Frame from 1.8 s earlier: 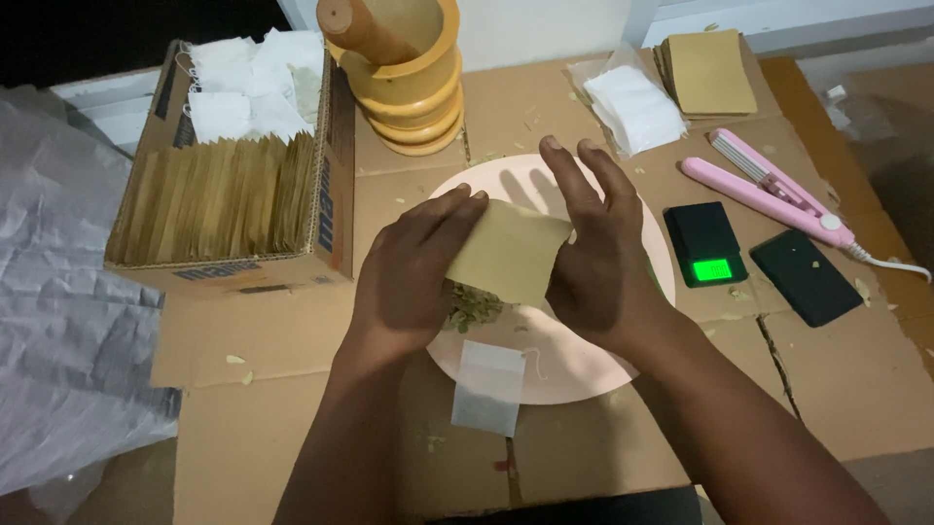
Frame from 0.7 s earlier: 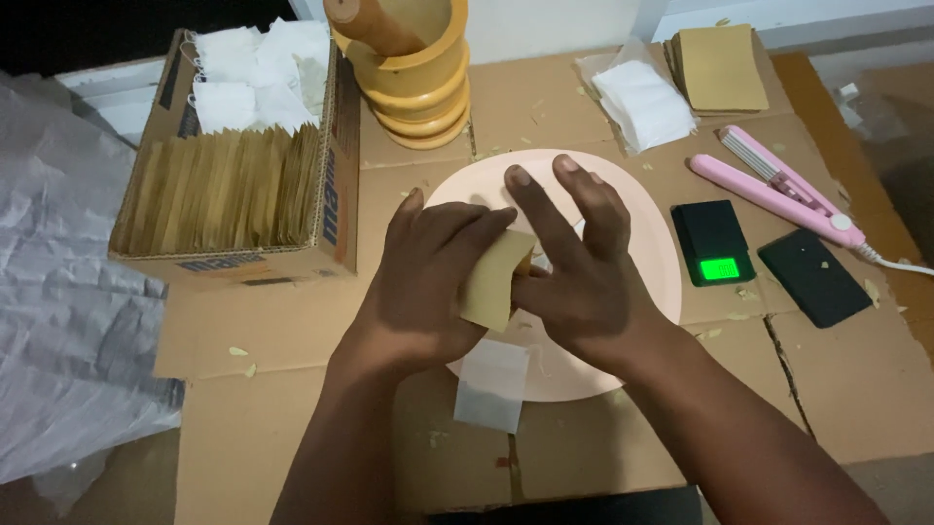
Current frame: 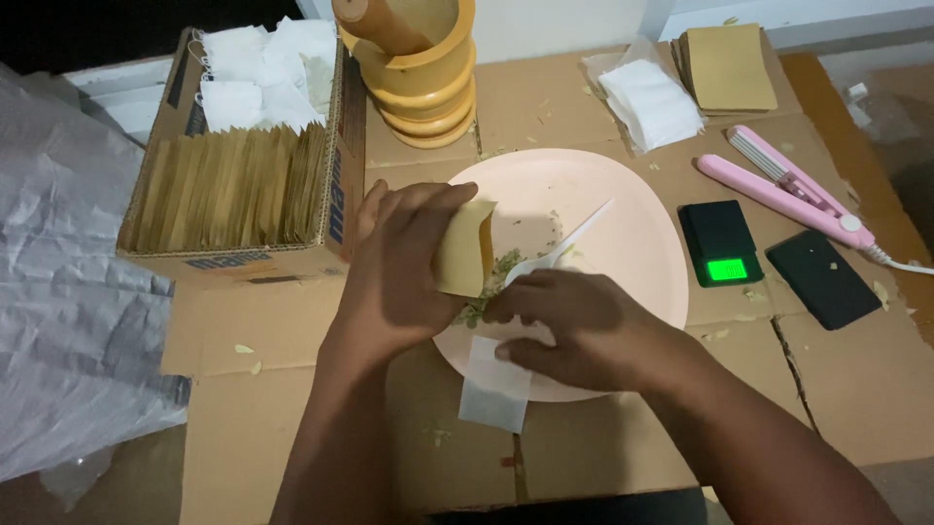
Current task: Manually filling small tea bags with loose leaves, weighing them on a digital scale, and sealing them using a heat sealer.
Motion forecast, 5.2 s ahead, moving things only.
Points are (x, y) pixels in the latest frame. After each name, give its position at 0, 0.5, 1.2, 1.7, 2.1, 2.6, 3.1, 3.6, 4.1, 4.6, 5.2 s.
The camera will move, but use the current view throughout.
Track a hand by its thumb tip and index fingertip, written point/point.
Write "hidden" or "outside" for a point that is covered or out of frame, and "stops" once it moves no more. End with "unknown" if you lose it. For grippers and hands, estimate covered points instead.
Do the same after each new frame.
brown kraft paper pouch: (464, 249) (468, 249) (465, 243) (477, 248) (479, 248) (485, 245) (488, 247) (489, 245) (495, 244) stops
filled white tea bag: (496, 384) (500, 388) (549, 245) (552, 244) (553, 245) (561, 239) (560, 242) (560, 238) (564, 236) (562, 236) (552, 240)
left hand: (465, 289)/(470, 195) (471, 293)/(474, 195) (464, 286)/(465, 190) (470, 299)/(477, 195) (472, 299)/(477, 194) (471, 288)/(481, 185) (492, 280)/(482, 188) (479, 292)/(482, 188) (497, 295)/(490, 187) stops
right hand: (504, 351)/(491, 318) (510, 381)/(483, 335) (562, 233)/(553, 226) (560, 228)/(549, 215) (539, 254)/(550, 223) (545, 241)/(564, 211) (541, 243)/(573, 222) (538, 239)/(559, 210) (532, 240)/(562, 213) (544, 243)/(564, 222) (537, 246)/(546, 230)

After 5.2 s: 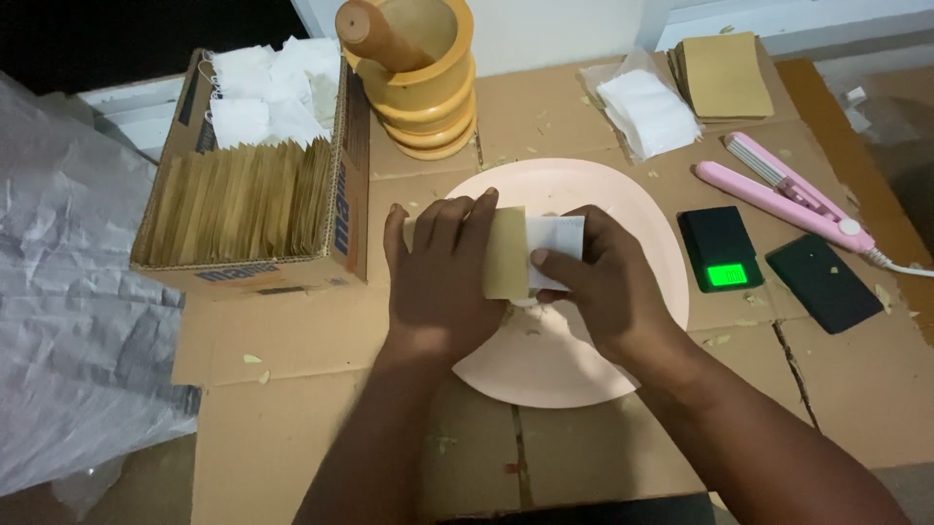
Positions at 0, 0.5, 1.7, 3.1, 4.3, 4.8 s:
brown kraft paper pouch: (499, 254) (501, 254) (495, 282) (460, 255) (453, 240) (449, 249)
filled white tea bag: (550, 248) (549, 251) (537, 305) hidden hidden hidden
left hand: (501, 303)/(490, 199) (502, 305)/(494, 199) (509, 322)/(523, 243) (450, 247)/(434, 178) (415, 216)/(407, 164) (386, 228)/(403, 166)
right hand: (536, 253)/(545, 237) (539, 254)/(554, 233) (529, 342)/(516, 283) (525, 277)/(495, 224) (511, 277)/(491, 259) (512, 296)/(502, 309)

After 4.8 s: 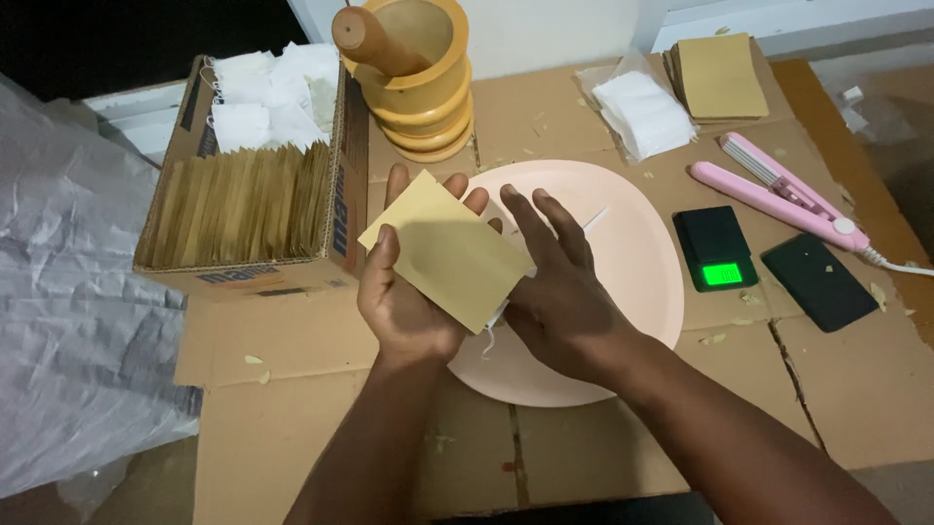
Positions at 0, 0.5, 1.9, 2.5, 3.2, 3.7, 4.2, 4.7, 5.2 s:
brown kraft paper pouch: (447, 251) (452, 256) (456, 265) (460, 267) (445, 261) (452, 263) (453, 263) (455, 264) (444, 257)
left hand: (384, 230)/(401, 170) (399, 236)/(406, 178) (362, 238)/(431, 182) (378, 227)/(434, 193) (381, 224)/(415, 190) (379, 227)/(422, 189) (378, 229)/(423, 192) (378, 231)/(426, 193) (358, 229)/(408, 195)
right hand: (509, 296)/(500, 309) (516, 281)/(487, 242) (521, 289)/(474, 253) (513, 276)/(470, 259) (492, 286)/(485, 270) (496, 294)/(508, 298) (508, 302)/(516, 304) (504, 301)/(483, 278) (520, 284)/(490, 288)

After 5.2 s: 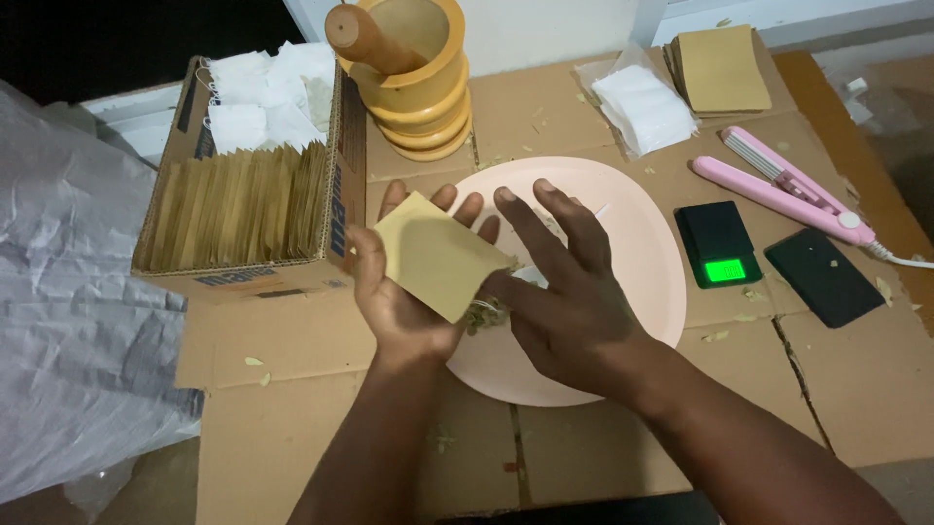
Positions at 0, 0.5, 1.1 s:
brown kraft paper pouch: (439, 255) (419, 251) (439, 257)
left hand: (352, 229)/(402, 193) (331, 228)/(380, 191) (349, 232)/(400, 191)
right hand: (517, 282)/(487, 286) (484, 320)/(480, 314) (478, 308)/(485, 305)

